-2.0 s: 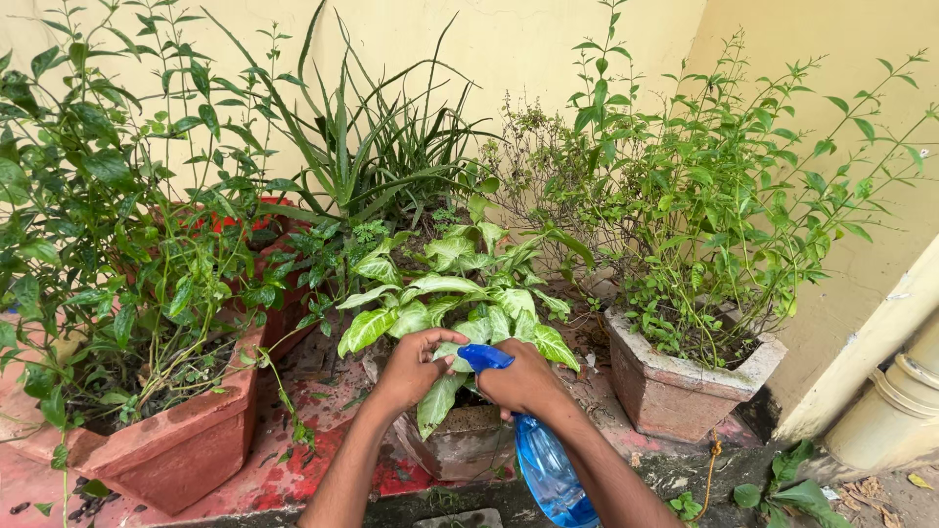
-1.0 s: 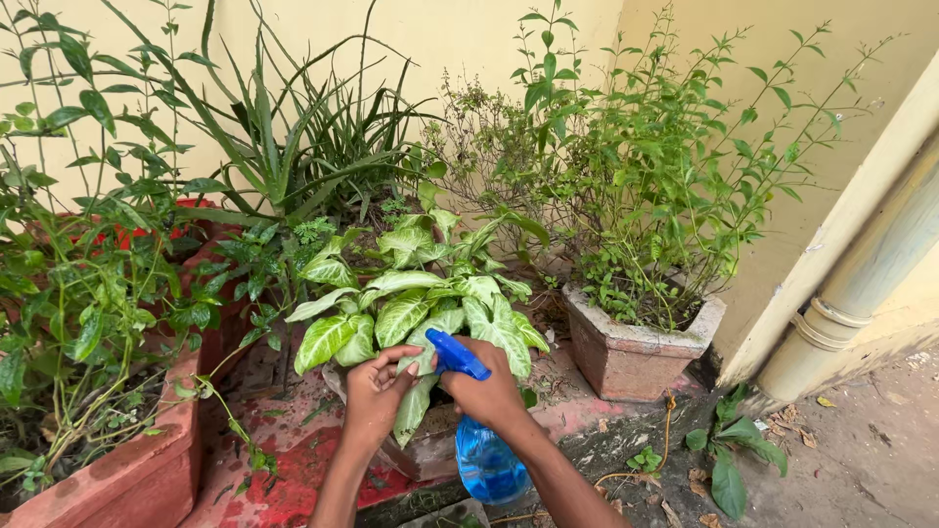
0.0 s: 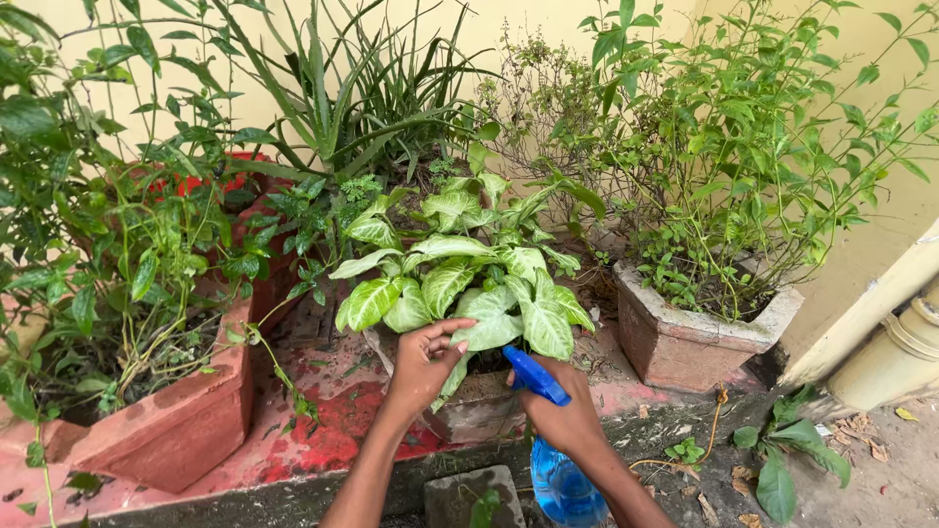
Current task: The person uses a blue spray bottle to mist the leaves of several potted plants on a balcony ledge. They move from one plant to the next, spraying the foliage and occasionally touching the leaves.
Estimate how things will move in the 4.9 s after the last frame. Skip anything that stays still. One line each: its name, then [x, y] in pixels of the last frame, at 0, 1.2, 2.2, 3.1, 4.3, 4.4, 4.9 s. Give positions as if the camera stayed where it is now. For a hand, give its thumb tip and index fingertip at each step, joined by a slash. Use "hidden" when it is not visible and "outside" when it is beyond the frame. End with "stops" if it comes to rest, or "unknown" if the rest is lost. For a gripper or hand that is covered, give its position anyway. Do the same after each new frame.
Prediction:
blue spray bottle: [559, 455] [544, 470] [624, 455] [647, 421] [656, 431] [658, 436] [645, 439]
left hand: [468, 347]/[474, 324] [455, 379]/[466, 357] [569, 422]/[579, 396] [612, 346]/[596, 316] [571, 347]/[570, 323] [569, 343]/[558, 315] [575, 349]/[558, 302]
right hand: [529, 394]/[515, 384] [506, 395]/[492, 391] [619, 387]/[608, 371] [632, 360]/[622, 347] [622, 363]/[610, 362] stops

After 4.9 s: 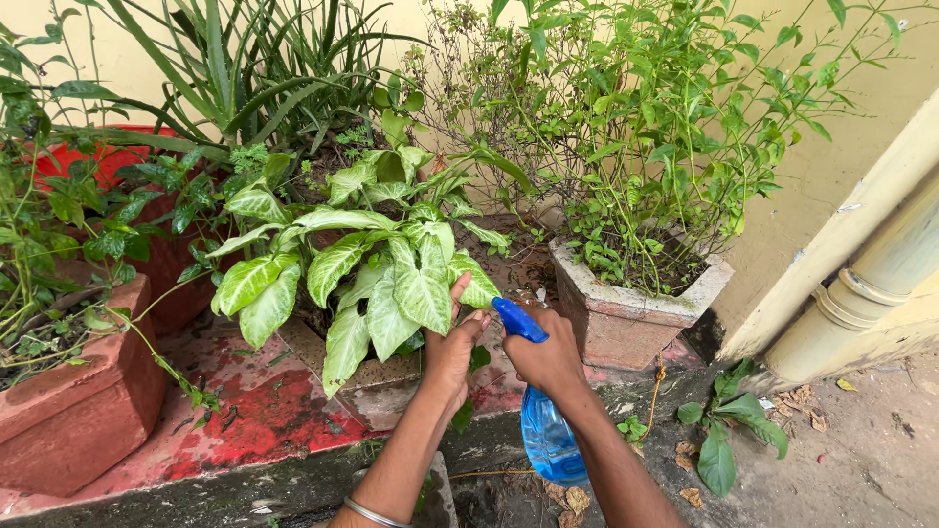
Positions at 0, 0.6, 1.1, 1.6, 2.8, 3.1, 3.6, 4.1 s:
blue spray bottle: [546, 414] [535, 416] [543, 413] [547, 418] [537, 392] [532, 399] [514, 427] [519, 428]
left hand: [483, 322]/[469, 274] [487, 318]/[477, 276] [476, 329]/[458, 275] [482, 325]/[471, 277] [504, 306]/[501, 281] [396, 259]/[408, 251] [395, 295]/[407, 272] [397, 297]/[404, 276]
right hand: [518, 336]/[512, 338] [501, 331]/[501, 338] [515, 328]/[510, 332] [520, 333]/[518, 342] [520, 307]/[516, 293] [512, 319]/[502, 315] [466, 346]/[464, 350] [480, 354]/[483, 351]

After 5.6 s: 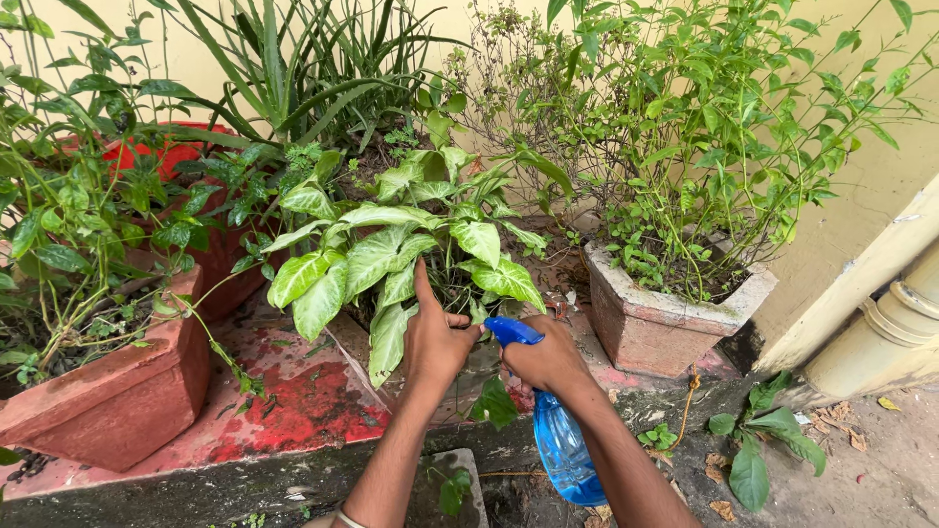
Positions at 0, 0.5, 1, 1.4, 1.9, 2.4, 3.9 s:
blue spray bottle: [558, 427] [555, 432] [554, 432] [556, 437] [566, 425] [571, 432] [628, 441]
left hand: [479, 328]/[413, 260] [454, 339]/[405, 262] [451, 337]/[408, 260] [449, 335]/[411, 259] [468, 330]/[459, 307] [489, 378]/[493, 377] [535, 321]/[521, 294]
right hand: [513, 352]/[510, 360] [505, 350]/[511, 356] [514, 355]/[513, 361] [503, 359]/[505, 372] [514, 345]/[519, 349] [522, 355]/[519, 354] [593, 345]/[584, 344]

